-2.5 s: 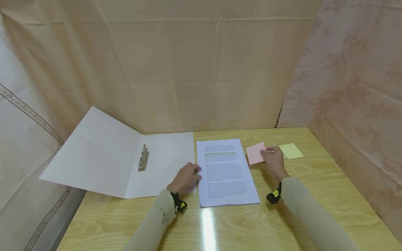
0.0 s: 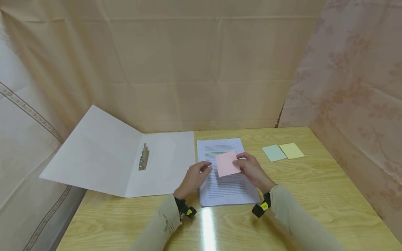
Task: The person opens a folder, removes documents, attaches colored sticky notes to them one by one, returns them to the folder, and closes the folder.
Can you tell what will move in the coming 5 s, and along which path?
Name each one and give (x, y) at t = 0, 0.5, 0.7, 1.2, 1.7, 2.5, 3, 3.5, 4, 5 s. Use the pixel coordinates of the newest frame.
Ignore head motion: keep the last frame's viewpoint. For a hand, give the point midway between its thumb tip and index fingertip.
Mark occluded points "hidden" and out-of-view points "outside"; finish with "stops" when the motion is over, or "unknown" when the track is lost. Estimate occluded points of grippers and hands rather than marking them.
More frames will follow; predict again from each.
pink sticky note pad: (227, 164) (224, 165) (224, 166) (222, 165) (220, 166) (218, 171) (217, 173) (220, 175) (220, 179) (207, 173)
single pink sticky note: hidden hidden hidden hidden hidden hidden hidden (220, 166) (219, 168) (245, 147)
left hand: (212, 166) (215, 165) (214, 165) (215, 164) (214, 162) (216, 164) (216, 163) (219, 164) (218, 169) (202, 167)
right hand: (235, 160) (232, 162) (232, 162) (230, 159) (227, 162) (218, 172) (221, 172) (225, 167) (223, 168) (244, 150)

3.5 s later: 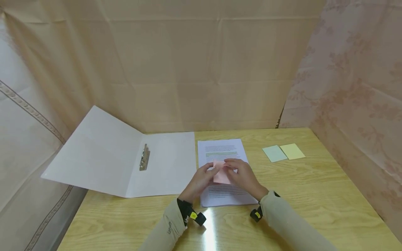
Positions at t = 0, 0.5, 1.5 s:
pink sticky note pad: (220, 175) (221, 180) (207, 173)
single pink sticky note: (220, 166) (220, 168) (245, 147)
left hand: (219, 164) (219, 170) (203, 167)
right hand: (225, 167) (224, 168) (245, 150)

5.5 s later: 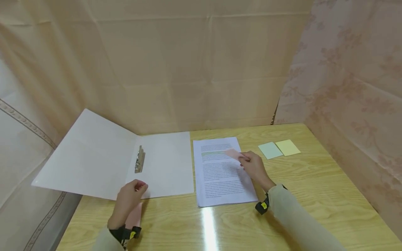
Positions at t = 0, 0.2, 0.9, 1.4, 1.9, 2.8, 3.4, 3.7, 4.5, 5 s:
single pink sticky note: (234, 154) (233, 154) (230, 154) (229, 154) (227, 155) (221, 160) (218, 164) (216, 165) (210, 173) (209, 178)
left hand: (146, 187) (154, 182) (178, 170) (188, 167) (195, 165) (208, 161) (211, 162) (211, 164) (205, 173) (204, 177)
right hand: (240, 156) (239, 156) (236, 156) (235, 156) (234, 157) (228, 162) (224, 164) (222, 166) (215, 175) (214, 180)

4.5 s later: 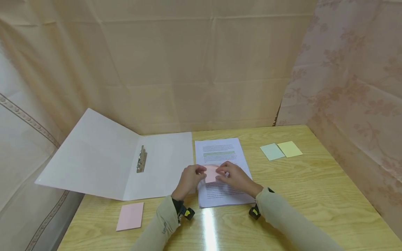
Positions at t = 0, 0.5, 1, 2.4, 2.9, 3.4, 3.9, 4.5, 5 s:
single pink sticky note: (212, 174) (211, 179) stops
left hand: (207, 173) (205, 178) (206, 180) (207, 181) (209, 181) (206, 181) (205, 186) (202, 176) (199, 180)
right hand: (216, 175) (216, 180) (215, 183) (218, 179) (213, 180) (219, 179) (220, 181) (220, 179) (226, 173)

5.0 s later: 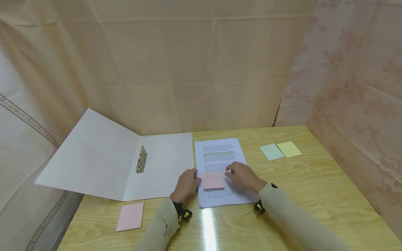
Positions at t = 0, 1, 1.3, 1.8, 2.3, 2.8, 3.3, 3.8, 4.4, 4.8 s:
green sticky note pad: (272, 152) (272, 152) (272, 152) (270, 149) (269, 151) (269, 154) (269, 154) (267, 152) (260, 153) (252, 154)
right hand: (226, 173) (248, 156) (257, 150) (264, 154) (270, 155) (271, 155) (273, 154) (272, 146) (266, 147) (258, 148)

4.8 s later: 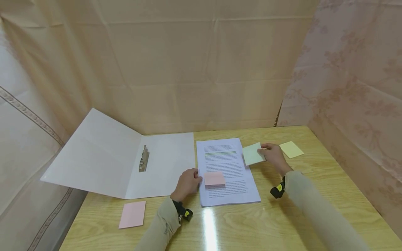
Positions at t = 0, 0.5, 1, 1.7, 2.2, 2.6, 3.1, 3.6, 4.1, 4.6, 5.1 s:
green sticky note pad: (253, 154) (245, 157) (237, 161) (228, 165) (225, 168) (224, 169) (223, 171) (221, 172) (219, 173) stops
left hand: (200, 179) (200, 177) (202, 169) (209, 167) (214, 167) (215, 167) (216, 166) stops
right hand: (259, 148) (252, 151) (245, 155) (236, 160) (233, 163) (232, 163) (230, 164) (223, 169) (219, 175) (223, 172) (225, 168)

